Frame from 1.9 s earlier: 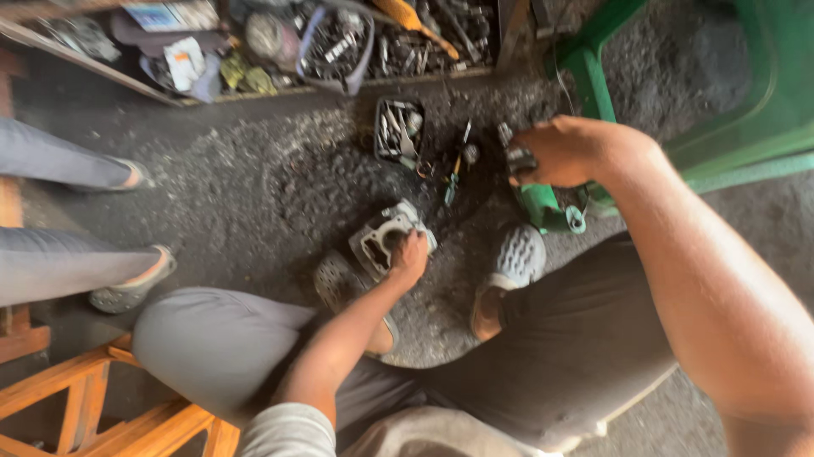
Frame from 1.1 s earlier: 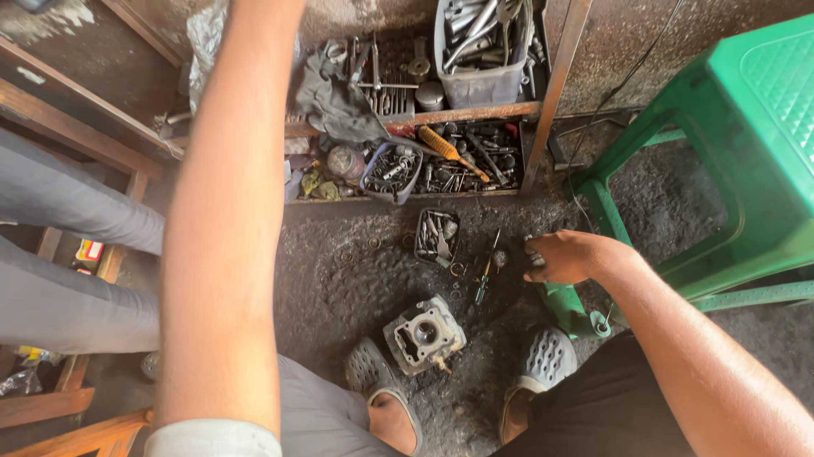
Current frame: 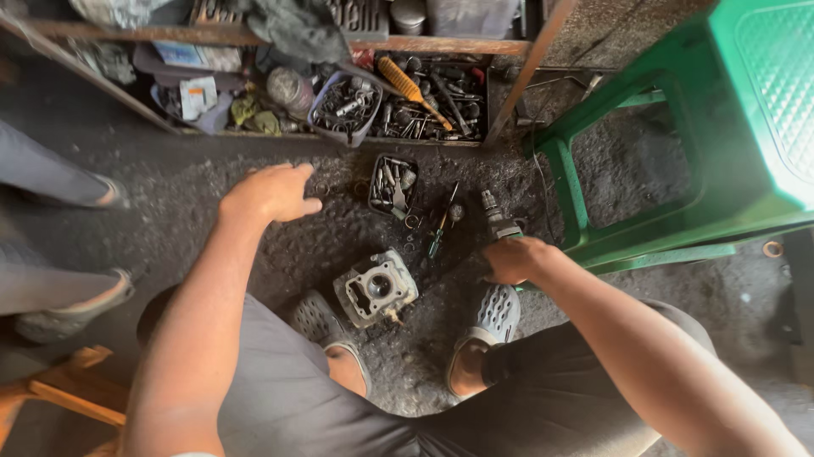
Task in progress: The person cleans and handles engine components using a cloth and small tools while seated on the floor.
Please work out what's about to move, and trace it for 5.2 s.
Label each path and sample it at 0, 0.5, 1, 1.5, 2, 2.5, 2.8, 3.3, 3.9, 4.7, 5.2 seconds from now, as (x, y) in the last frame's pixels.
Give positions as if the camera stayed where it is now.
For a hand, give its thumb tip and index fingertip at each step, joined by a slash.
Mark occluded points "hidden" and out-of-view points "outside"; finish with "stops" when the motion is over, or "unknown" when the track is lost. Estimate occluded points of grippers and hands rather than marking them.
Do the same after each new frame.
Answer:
silver engine cylinder head: (376, 288) (376, 288) (376, 288) (376, 288) (376, 288) (376, 288) (376, 288) (386, 274) stops
green electric drill: (506, 234) (484, 220) stops
flat gray scraper blade: (399, 198) (399, 198) (399, 198) (399, 198) (403, 223) (408, 249) (409, 280) (400, 281) (398, 276) (423, 237) (413, 224)
left hand: (320, 206)/(310, 167) (337, 215)/(329, 181) (325, 217)/(314, 174) (312, 211)/(298, 174) (330, 220)/(320, 190) (343, 220)/(333, 205) (362, 239)/(354, 235) (367, 282)/(338, 281) (370, 286)/(344, 285) (374, 290)/(345, 287) (380, 292)/(345, 285)
right hand: (491, 279)/(499, 264) (440, 206)/(433, 198) (416, 180)/(402, 172) (415, 193)/(411, 184) (418, 194)/(422, 192) (417, 251)/(423, 248) (416, 296)/(420, 291) (403, 291)/(412, 302) (402, 291)/(409, 301) (433, 254)/(435, 246) (434, 241)/(427, 223)

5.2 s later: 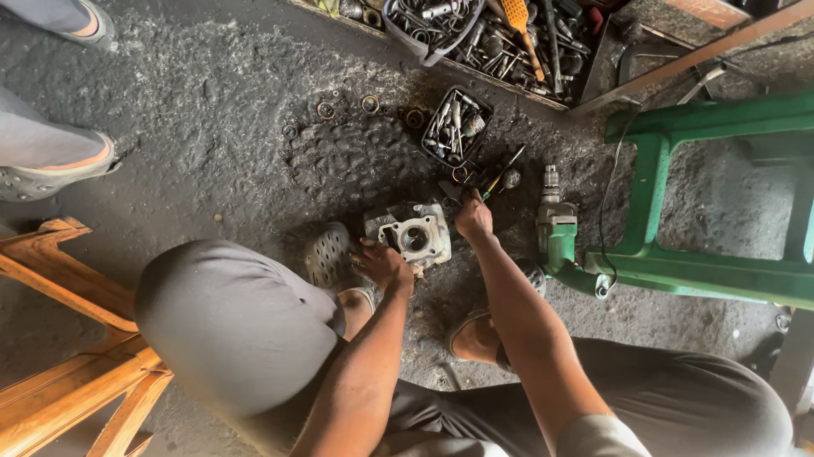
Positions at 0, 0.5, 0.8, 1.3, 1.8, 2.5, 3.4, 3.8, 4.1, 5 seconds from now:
flat gray scraper blade: (453, 192) (467, 182) (429, 254) (425, 254) (428, 248) (424, 251) (432, 250) (429, 251) (428, 243) (425, 252)
left hand: (392, 253)/(357, 236) (411, 259)/(357, 234) (414, 263)/(362, 236) (409, 260)/(361, 236) (409, 259)/(364, 238) (411, 262)/(364, 238) (417, 262)/(362, 235) (410, 262)/(362, 234) (414, 263)/(362, 235) (390, 257)/(357, 235)
right hand: (465, 214)/(462, 190) (466, 199)/(472, 181) (432, 266)/(432, 263) (422, 265)/(426, 268) (427, 253)/(429, 269) (423, 262)/(422, 279) (431, 254)/(450, 247) (435, 261)/(431, 251) (432, 252)/(438, 241) (427, 260)/(433, 252)

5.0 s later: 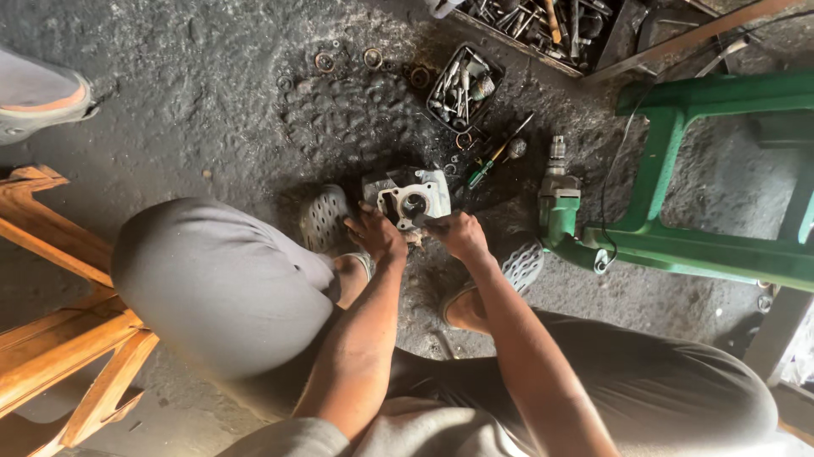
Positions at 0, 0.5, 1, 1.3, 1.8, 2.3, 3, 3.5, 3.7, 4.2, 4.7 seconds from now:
flat gray scraper blade: (427, 222) (424, 226) (423, 228) (424, 231) (417, 217) (414, 218) (415, 224) (415, 216) (410, 210) stops
left hand: (390, 225)/(358, 199) (398, 221)/(360, 198) (388, 218)/(363, 197) (391, 215)/(361, 196) (410, 227)/(361, 200) (392, 222)/(360, 200) (388, 216)/(362, 197) (390, 216)/(363, 197) (384, 211)/(360, 195) (387, 216)/(360, 199) (386, 218)/(361, 200)
right hand: (429, 230)/(435, 222) (422, 230)/(425, 223) (418, 230)/(423, 222) (417, 230)/(423, 223) (417, 227)/(422, 219) (414, 225)/(420, 218) (406, 221)/(411, 214) (408, 218)/(415, 213) (409, 220)/(414, 216) (406, 213)/(413, 208) (409, 210)/(413, 207)

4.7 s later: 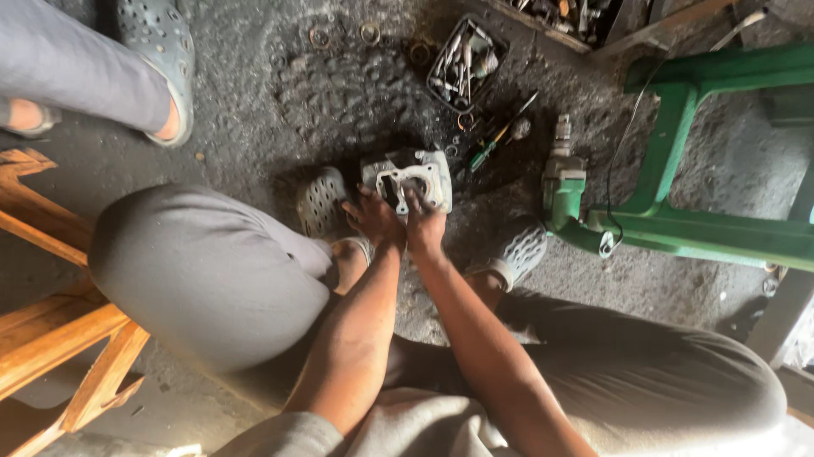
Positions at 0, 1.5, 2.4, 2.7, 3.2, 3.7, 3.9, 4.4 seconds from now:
flat gray scraper blade: (412, 190) (426, 185) (421, 203) (425, 203) (424, 203) (413, 200) (412, 201) (419, 203)
left hand: (383, 199)/(357, 181) (386, 207)/(354, 183) (412, 213)/(352, 183) (405, 212)/(350, 179) (390, 205)/(346, 176) (399, 205)/(348, 177) (408, 211)/(355, 185) (407, 211)/(352, 182)
right hand: (406, 192)/(410, 189) (427, 188)/(437, 176) (424, 209)/(431, 195) (429, 217)/(426, 197) (428, 218)/(437, 222) (415, 208)/(415, 198) (411, 212)/(414, 205) (418, 213)/(420, 203)

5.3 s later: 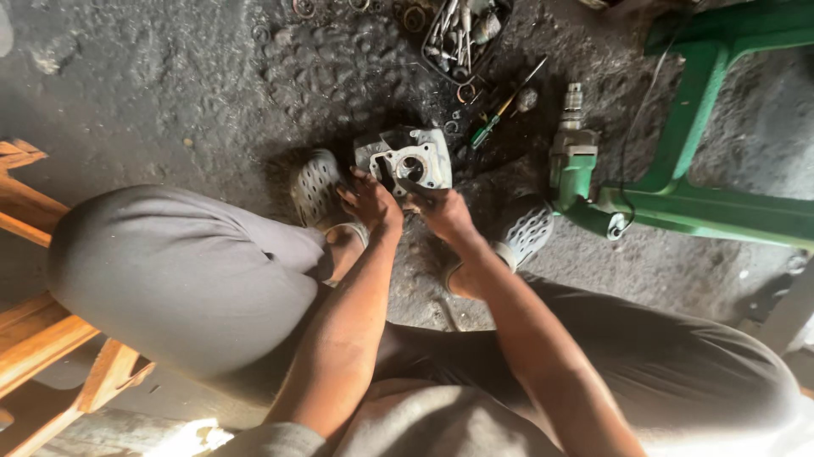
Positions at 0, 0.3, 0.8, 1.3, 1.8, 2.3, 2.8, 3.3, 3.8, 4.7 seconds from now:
flat gray scraper blade: (413, 189) (412, 187) (407, 193) (408, 190) (408, 194) (414, 184) (413, 185) (412, 181) (416, 187) (442, 181)
left hand: (397, 191)/(353, 170) (377, 184)/(353, 167) (382, 188)/(351, 172) (375, 188)/(350, 173) (374, 185)/(351, 172) (375, 185)/(350, 171) (377, 187)/(350, 169) (389, 188)/(347, 168) stops
right hand: (410, 195)/(412, 184) (408, 191)/(412, 181) (404, 198)/(408, 186) (401, 196)/(408, 185) (402, 195)/(408, 183) (407, 189)/(412, 177) (410, 195)/(410, 181) (410, 192)/(408, 180) (413, 190)/(410, 179) (444, 193)/(457, 169)

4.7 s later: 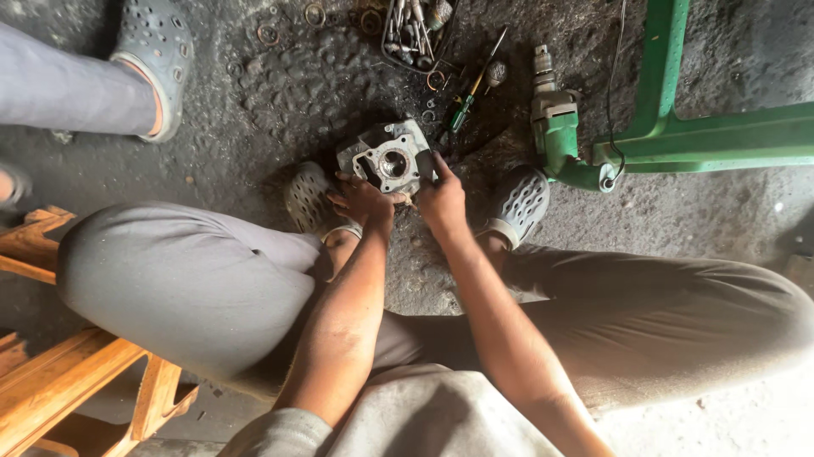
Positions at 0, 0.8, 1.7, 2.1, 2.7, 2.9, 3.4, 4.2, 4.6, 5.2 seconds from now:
silver engine cylinder head: (385, 160) (399, 176) (385, 171) (390, 161) (389, 161) (391, 165) (390, 157) stops
flat gray scraper blade: (425, 165) (494, 170) (405, 175) (400, 184) (408, 174) stops
left hand: (384, 186)/(337, 172) (427, 161)/(402, 145) (408, 129)/(374, 141) (414, 135)/(367, 97) (412, 138)/(369, 104) (413, 139)/(370, 104) (410, 138)/(368, 103) stops
right hand: (428, 176)/(437, 152) (480, 158)/(486, 161) (391, 179)/(401, 174) (395, 177)/(401, 175) (404, 174)/(404, 179) (402, 176)/(406, 176) (400, 176)/(407, 180) (398, 177)/(409, 176) (395, 176)/(404, 180) (396, 179)/(398, 183)

